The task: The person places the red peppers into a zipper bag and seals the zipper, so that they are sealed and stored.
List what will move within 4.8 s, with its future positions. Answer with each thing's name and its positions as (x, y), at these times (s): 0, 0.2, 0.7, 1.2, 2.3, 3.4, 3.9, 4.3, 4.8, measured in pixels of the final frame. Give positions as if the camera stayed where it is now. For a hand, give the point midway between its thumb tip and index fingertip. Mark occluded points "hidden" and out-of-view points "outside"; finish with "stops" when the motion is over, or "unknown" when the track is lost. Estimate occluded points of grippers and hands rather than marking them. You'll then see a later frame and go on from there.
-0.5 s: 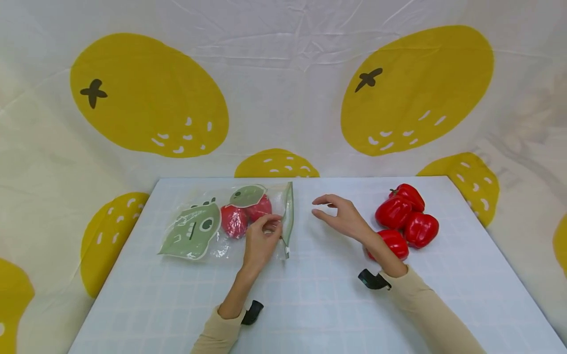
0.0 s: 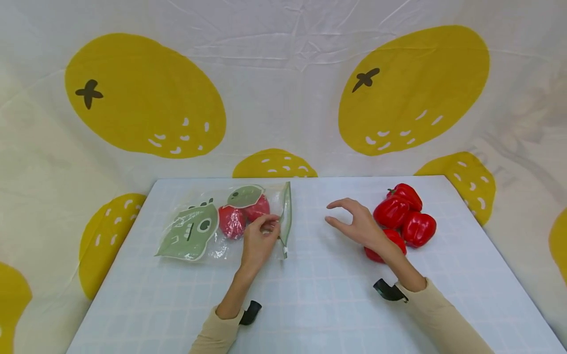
red bell pepper: (385, 246) (385, 246) (385, 246) (385, 246) (382, 246) (362, 227) (351, 216) (339, 209) (323, 205)
right hand: (327, 215) (334, 219) (351, 231) (365, 244) (377, 249) (364, 221) (354, 208) (344, 201) (328, 197)

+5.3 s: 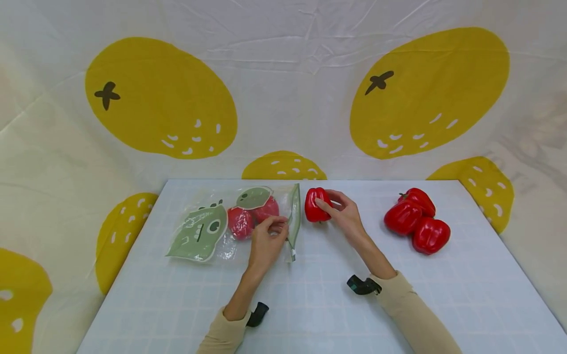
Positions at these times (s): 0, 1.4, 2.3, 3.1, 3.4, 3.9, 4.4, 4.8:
red bell pepper: (318, 205) (297, 206) (288, 208) (276, 210) (273, 211) (267, 213) stops
right hand: (322, 195) (300, 200) (293, 204) (285, 208) (282, 208) (279, 211) (278, 213) (287, 214)

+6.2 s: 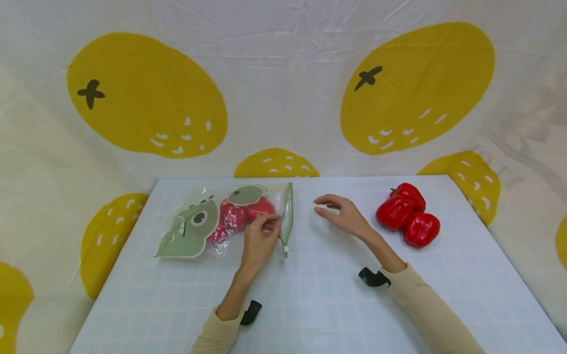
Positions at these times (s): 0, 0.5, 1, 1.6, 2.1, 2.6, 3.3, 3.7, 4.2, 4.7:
red bell pepper: (394, 212) (394, 212) (394, 212) (394, 212) (394, 215) (395, 214) (391, 214) (386, 213) (378, 208) (367, 202)
right hand: (315, 208) (334, 207) (356, 207) (375, 215) (384, 222) (387, 223) (385, 221) (381, 218) (376, 212) (367, 203)

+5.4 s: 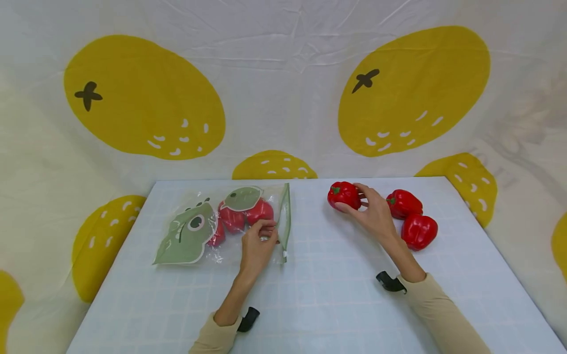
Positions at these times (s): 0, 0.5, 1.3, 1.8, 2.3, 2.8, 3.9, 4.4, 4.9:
red bell pepper: (259, 213) (259, 213) (259, 213) (259, 213) (259, 214) (255, 214) (240, 220) (235, 224) (232, 227)
red bell pepper: (345, 197) (330, 196) (306, 201) (296, 207) (289, 209) (284, 208) (270, 212) (263, 215) (259, 217)
right hand: (347, 195) (335, 191) (312, 195) (300, 199) (292, 200) (289, 202) (277, 208) (277, 211) (274, 213)

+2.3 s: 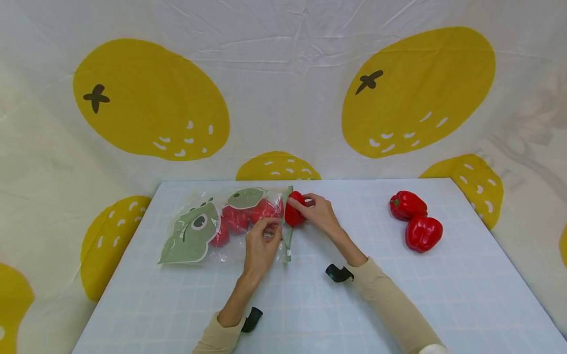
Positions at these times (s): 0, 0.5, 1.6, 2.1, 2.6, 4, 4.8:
red bell pepper: (261, 214) (257, 215) (243, 220) (238, 224) (235, 227) stops
red bell pepper: (291, 209) (287, 209) (273, 213) (266, 216) stops
right hand: (295, 201) (292, 203) (280, 208) (280, 212) (277, 214) (305, 207) (338, 199)

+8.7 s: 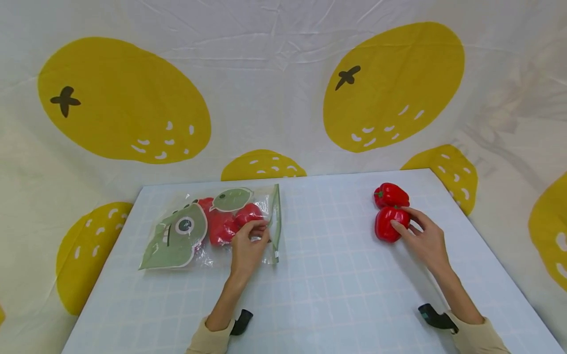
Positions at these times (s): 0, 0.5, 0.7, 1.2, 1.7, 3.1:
red bell pepper: (392, 224) (376, 218) (370, 216) (353, 210) (338, 204) (299, 198)
right hand: (400, 216) (386, 211) (379, 208) (363, 202) (348, 197) (306, 191)

